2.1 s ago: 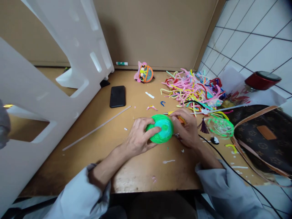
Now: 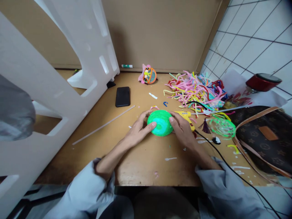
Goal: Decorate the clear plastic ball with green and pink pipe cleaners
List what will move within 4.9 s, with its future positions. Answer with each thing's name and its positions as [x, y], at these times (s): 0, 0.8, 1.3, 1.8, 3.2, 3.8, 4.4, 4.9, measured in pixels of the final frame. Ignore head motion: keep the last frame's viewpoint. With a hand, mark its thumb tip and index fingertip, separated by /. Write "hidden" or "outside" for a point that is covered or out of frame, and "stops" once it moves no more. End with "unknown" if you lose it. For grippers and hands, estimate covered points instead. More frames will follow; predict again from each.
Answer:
clear plastic ball with green pipe cleaners: [161, 123] [160, 122] [158, 118] [157, 118] [157, 116] [157, 115] [156, 121] [143, 111]
left hand: [156, 123]/[153, 112] [152, 129]/[151, 112] [150, 122]/[149, 112] [153, 123]/[148, 113] [150, 117]/[149, 108] unknown
right hand: [170, 117]/[166, 114] [166, 129]/[167, 107] [169, 121]/[168, 115] [169, 119]/[167, 115] [168, 122]/[167, 111] [166, 121]/[166, 113] [165, 127]/[161, 114] [183, 118]/[187, 112]

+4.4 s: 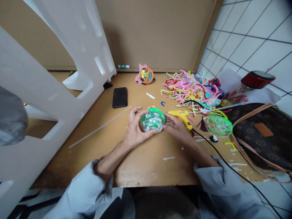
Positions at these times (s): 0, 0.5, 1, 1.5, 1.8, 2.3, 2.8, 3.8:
clear plastic ball with green pipe cleaners: [153, 120] [139, 111] [147, 115] [162, 105] [162, 103] [162, 102] [164, 102] hidden
yellow hot glue gun: [182, 116] [180, 115] [178, 114] [183, 111] [181, 110] [181, 110] [185, 114] [205, 118]
left hand: [157, 131]/[148, 112] [144, 117]/[128, 105] [152, 122]/[138, 107] [168, 113]/[157, 99] [165, 114]/[156, 99] [163, 111]/[154, 99] [164, 111]/[155, 95] unknown
right hand: [162, 126]/[158, 114] [180, 117]/[185, 111] [182, 119]/[183, 111] [188, 116]/[188, 111] [186, 116]/[188, 111] [186, 118]/[187, 112] [186, 126]/[184, 114] [186, 116]/[185, 113]

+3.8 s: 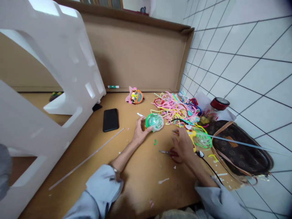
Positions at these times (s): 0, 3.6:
right hand: [175, 134]/[174, 131] [160, 132]/[160, 121]

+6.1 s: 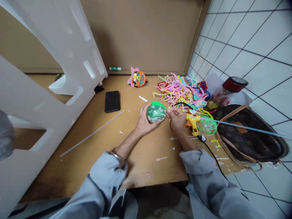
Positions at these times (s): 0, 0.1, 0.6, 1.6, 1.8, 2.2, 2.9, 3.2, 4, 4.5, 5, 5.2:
clear plastic ball with green pipe cleaners: [156, 113] [157, 113] [150, 105] [155, 109] [162, 110] [165, 110] [160, 111] [159, 110] [157, 109] stops
left hand: [160, 123]/[152, 104] [161, 122]/[151, 104] [146, 107]/[146, 101] [161, 120]/[147, 100] [164, 124]/[154, 101] [161, 121]/[156, 103] [152, 118]/[152, 107] [151, 116]/[150, 106] [153, 114]/[148, 104] stops
right hand: [169, 108]/[169, 112] [171, 106]/[167, 110] [170, 105]/[166, 108] [167, 106]/[162, 105] [174, 102]/[164, 103] [178, 101]/[165, 104] [167, 108]/[164, 102] [167, 108]/[165, 102] [162, 111]/[164, 101] [163, 111]/[164, 102] [164, 110]/[165, 103] [164, 109]/[165, 103]

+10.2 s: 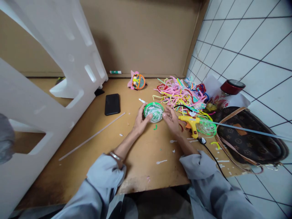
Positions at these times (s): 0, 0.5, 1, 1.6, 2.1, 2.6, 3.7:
left hand: [151, 115]/[146, 103] [151, 114]/[148, 104] [151, 114]/[147, 104] [150, 113]/[148, 104] [149, 113]/[147, 105] [149, 113]/[147, 105] [141, 113]/[148, 112]
right hand: [163, 114]/[165, 107] [166, 114]/[168, 111] [164, 115]/[167, 118] [166, 113]/[166, 116] [174, 109]/[171, 106] [189, 101]/[191, 94] [148, 131]/[137, 123]

